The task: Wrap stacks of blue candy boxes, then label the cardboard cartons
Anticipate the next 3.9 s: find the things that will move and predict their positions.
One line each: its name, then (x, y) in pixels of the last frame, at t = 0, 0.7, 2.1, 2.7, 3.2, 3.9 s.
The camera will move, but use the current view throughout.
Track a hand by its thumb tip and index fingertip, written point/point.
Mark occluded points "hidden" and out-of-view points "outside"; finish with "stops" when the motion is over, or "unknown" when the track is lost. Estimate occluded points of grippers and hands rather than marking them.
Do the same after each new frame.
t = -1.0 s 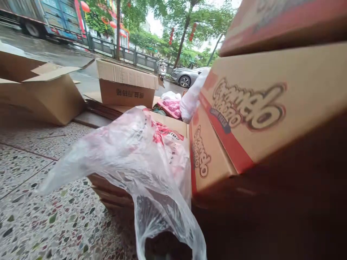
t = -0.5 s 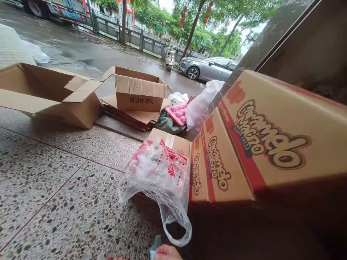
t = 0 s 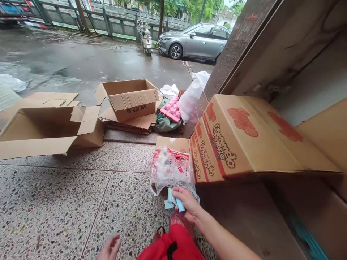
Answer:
light blue roll of label backing strip: (177, 201) (145, 139) (176, 97) (185, 99) (191, 87) (196, 84)
left hand: (123, 236)/(124, 235) (142, 131)/(139, 138) (180, 95)/(180, 98) (191, 96)/(190, 99) (202, 83)/(201, 88) (207, 81)/(205, 88)
right hand: (171, 190)/(173, 190) (148, 130)/(150, 136) (179, 89)/(178, 95) (190, 96)/(189, 98) (199, 84)/(198, 90) (204, 82)/(200, 87)

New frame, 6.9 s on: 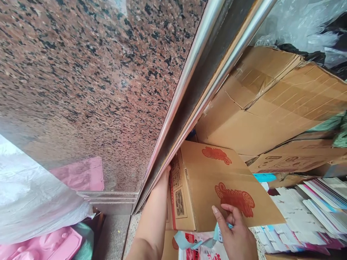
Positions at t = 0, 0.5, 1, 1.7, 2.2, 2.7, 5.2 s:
light blue roll of label backing strip: (216, 234) outside outside outside outside outside hidden
right hand: (215, 206)/(221, 208) (225, 246)/(213, 255) outside outside/(169, 255) outside/(160, 256) outside/(158, 259) unknown

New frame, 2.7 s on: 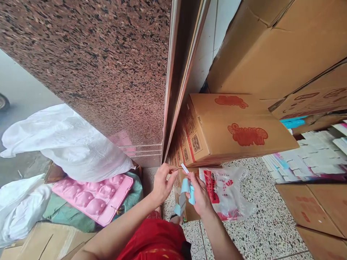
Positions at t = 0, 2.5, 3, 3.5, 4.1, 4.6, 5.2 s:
light blue roll of label backing strip: (188, 191) hidden (222, 142) (216, 173) (203, 186) (196, 185) (199, 191)
small white number label: hidden hidden hidden (220, 174) (195, 179) (194, 179) (190, 174)

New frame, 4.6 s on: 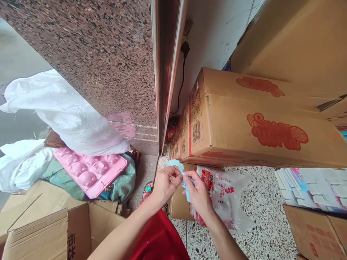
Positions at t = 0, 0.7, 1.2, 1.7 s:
light blue roll of label backing strip: (184, 182) (185, 190) (179, 188) (182, 191)
small white number label: (183, 175) (180, 168) (175, 173) (154, 162)
left hand: (181, 175)/(181, 179) (171, 173)/(170, 166) (174, 173)/(170, 172) (157, 163)/(155, 164)
right hand: (184, 174)/(182, 177) (185, 176)/(182, 170) (176, 180)/(174, 175) (183, 178)/(182, 180)

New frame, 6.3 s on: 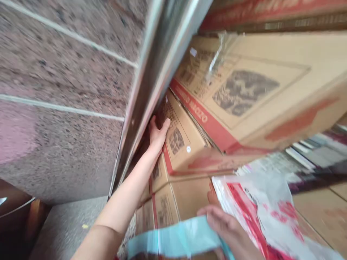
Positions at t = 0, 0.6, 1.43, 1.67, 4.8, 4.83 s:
light blue roll of label backing strip: (195, 237) (211, 243) (210, 255) (210, 255) hidden hidden
small white number label: hidden (198, 230) (196, 237) (192, 238) hidden hidden
left hand: (168, 120)/(158, 115) (189, 209)/(182, 207) (198, 239)/(188, 236) (189, 235)/(184, 243) unknown
right hand: (203, 210)/(197, 216) (202, 222)/(198, 226) (197, 229)/(198, 240) (197, 227)/(197, 239) unknown

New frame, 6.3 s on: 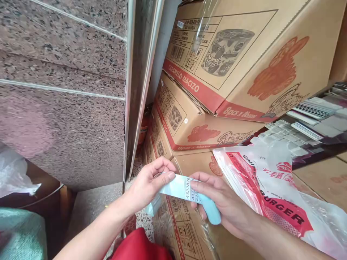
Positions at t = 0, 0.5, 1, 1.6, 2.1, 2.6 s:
light blue roll of label backing strip: (196, 195) (196, 199) (194, 199) (194, 199) (192, 199) (190, 200)
small white number label: (188, 188) (184, 189) (183, 191) (183, 191) (180, 194) (175, 179)
left hand: (177, 174)/(175, 177) (179, 176)/(175, 178) (178, 182)/(184, 180) (178, 182)/(184, 184) (179, 185)/(177, 188) (173, 177)/(178, 174)
right hand: (188, 180)/(188, 187) (186, 183)/(189, 188) (184, 183)/(185, 189) (184, 185)/(186, 189) (180, 189)/(186, 188) (181, 188)/(174, 180)

